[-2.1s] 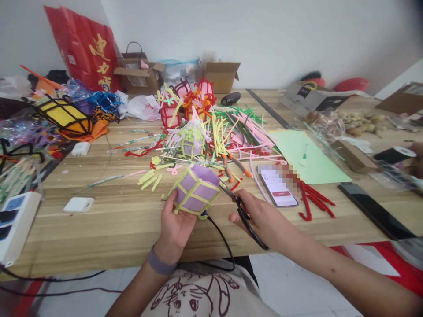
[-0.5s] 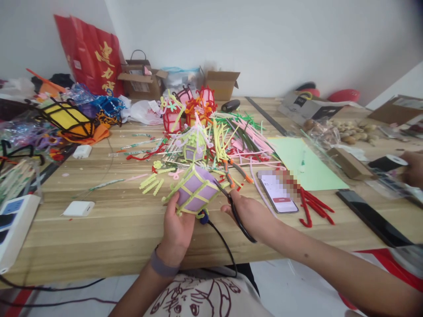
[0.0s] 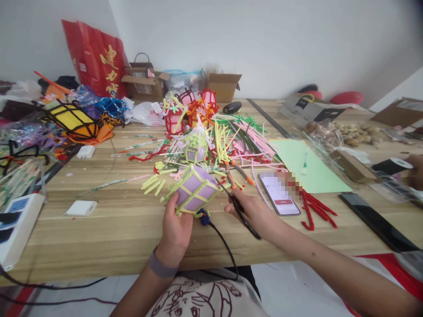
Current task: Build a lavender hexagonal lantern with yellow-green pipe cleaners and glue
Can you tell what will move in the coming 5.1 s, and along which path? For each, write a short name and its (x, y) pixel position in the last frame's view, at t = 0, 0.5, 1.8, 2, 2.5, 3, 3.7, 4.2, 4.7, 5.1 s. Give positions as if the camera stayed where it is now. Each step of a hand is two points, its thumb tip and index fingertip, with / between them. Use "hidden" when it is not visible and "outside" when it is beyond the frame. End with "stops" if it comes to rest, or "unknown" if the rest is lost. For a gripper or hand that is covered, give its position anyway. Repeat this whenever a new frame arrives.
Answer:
lavender hexagonal lantern with yellow-green frame: (194, 190) (194, 190) (192, 191) (192, 191) (191, 191) (192, 191) (188, 189) (192, 181) (201, 189) (210, 196)
black scissors: (235, 206) (234, 188) (240, 204) (238, 203) (235, 203) (231, 202) (250, 164) (236, 154) (241, 160) (241, 160)
left hand: (177, 190)/(181, 184) (194, 203)/(196, 204) (190, 204)/(179, 187) (192, 204)/(179, 187) (190, 203)/(186, 192) (195, 201)/(189, 202) (185, 197)/(180, 193) (191, 202)/(190, 174) (177, 197)/(192, 182) (181, 195)/(208, 193)
right hand: (224, 204)/(231, 206) (216, 189)/(220, 188) (222, 209)/(227, 195) (220, 208)/(226, 195) (220, 204)/(230, 200) (219, 200)/(227, 200) (243, 160)/(247, 157) (233, 152)/(236, 147) (242, 177)/(236, 178) (235, 213)/(224, 166)

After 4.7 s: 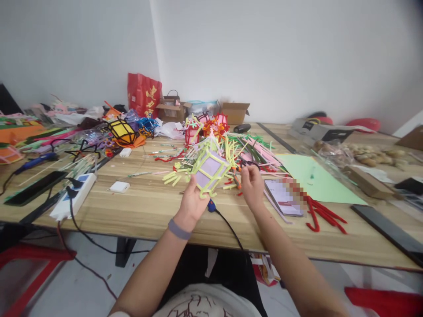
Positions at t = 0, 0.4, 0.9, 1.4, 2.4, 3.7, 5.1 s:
lavender hexagonal lantern with yellow-green frame: (210, 172) (217, 184) (228, 178) (218, 184) (160, 167) (190, 185) (190, 186)
blue hot glue gun: (211, 205) (211, 205) (211, 205) (211, 196) (210, 178) (220, 180) (219, 176)
short yellow-green pipe cleaner piece: hidden hidden hidden hidden hidden (172, 173) (186, 173)
left hand: (193, 170)/(204, 166) (194, 178)/(216, 179) (199, 183)/(212, 187) (225, 197)/(207, 163) (163, 165)/(137, 150) (170, 177)/(171, 175) (187, 181)/(189, 177)
right hand: (243, 169)/(239, 173) (235, 188)/(230, 162) (239, 175)/(234, 160) (221, 194)/(218, 168) (215, 188)/(219, 189) (224, 176)/(231, 181) (191, 188)/(191, 184)

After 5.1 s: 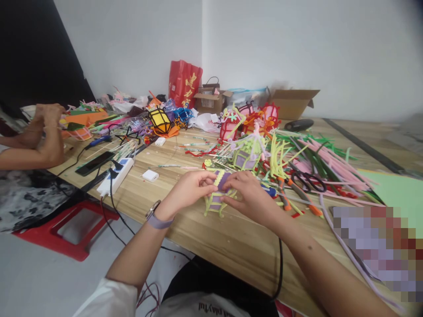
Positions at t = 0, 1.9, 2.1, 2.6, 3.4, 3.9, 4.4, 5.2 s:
lavender hexagonal lantern with yellow-green frame: (219, 192) (233, 198) stops
short yellow-green pipe cleaner piece: (218, 179) (198, 181) (213, 176) (230, 182) stops
short yellow-green pipe cleaner piece: hidden hidden (224, 150) (253, 174) (242, 181) stops
left hand: (217, 189)/(221, 183) (192, 189)/(195, 184) (209, 183)/(212, 179) (226, 187)/(229, 186) (224, 185)/(227, 184) (223, 184)/(225, 183) (223, 185)/(224, 185) (224, 185)/(224, 186)

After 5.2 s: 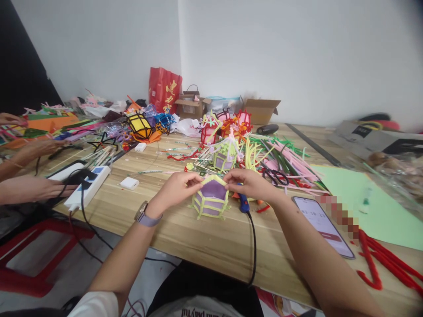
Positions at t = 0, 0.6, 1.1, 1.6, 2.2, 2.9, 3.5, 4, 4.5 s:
blue hot glue gun: (243, 201) (243, 201) (243, 201) (243, 201) (240, 192) (257, 174) (237, 181) (228, 175) (229, 175)
short yellow-green pipe cleaner piece: (208, 180) (208, 179) (205, 178) (205, 178) (197, 181) (199, 178) (198, 166) (197, 169) (196, 169)
short yellow-green pipe cleaner piece: (220, 180) (221, 180) (218, 179) (225, 166) hidden hidden hidden hidden hidden
left hand: (203, 185)/(204, 187) (202, 185)/(201, 187) (202, 185)/(200, 186) (202, 183)/(200, 184) (193, 188)/(193, 186) (200, 183)/(197, 182) (201, 173)/(199, 172) (198, 177)/(197, 176) (198, 177)/(197, 177)
right hand: (225, 187)/(224, 188) (225, 189)/(224, 187) (224, 186)/(223, 187) (228, 172)/(229, 176) (238, 201)/(246, 207) (255, 185)/(255, 185) (243, 188)/(242, 193) (234, 181)/(237, 194) (231, 182)/(238, 196)

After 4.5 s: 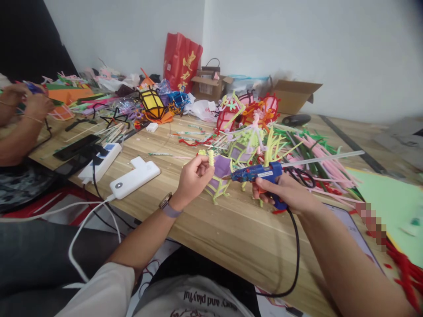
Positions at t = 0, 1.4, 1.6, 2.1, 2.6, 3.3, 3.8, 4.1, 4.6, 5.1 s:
blue hot glue gun: (266, 175) (270, 176) (271, 177) (269, 177) (269, 177) (269, 178) (267, 179) (273, 192) (271, 222) (265, 219)
short yellow-green pipe cleaner piece: (211, 158) (211, 159) (212, 159) (211, 160) (210, 159) (211, 159) (212, 159) (211, 158) (213, 158) (223, 160)
left hand: (212, 168)/(211, 167) (211, 168)/(210, 170) (212, 168)/(210, 169) (212, 168)/(211, 169) (212, 168)/(211, 169) (212, 169)/(211, 169) (212, 169)/(211, 169) (212, 168)/(211, 169) (216, 169)/(215, 165) (225, 168)/(222, 175)
right hand: (254, 180)/(257, 195) (253, 180)/(261, 194) (253, 180)/(262, 195) (250, 181)/(262, 194) (251, 182)/(261, 192) (251, 184)/(263, 193) (250, 185)/(260, 195) (269, 200)/(258, 205) (273, 236)/(265, 231) (265, 227)/(279, 236)

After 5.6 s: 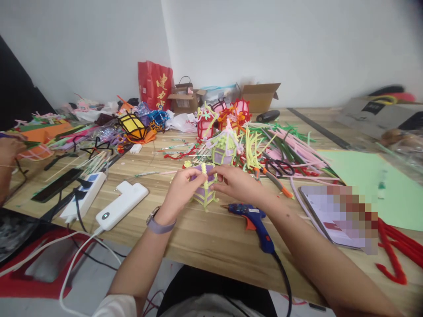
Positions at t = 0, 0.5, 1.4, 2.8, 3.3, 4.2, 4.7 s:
right hand: (211, 187)/(208, 176) (213, 186)/(209, 185) stops

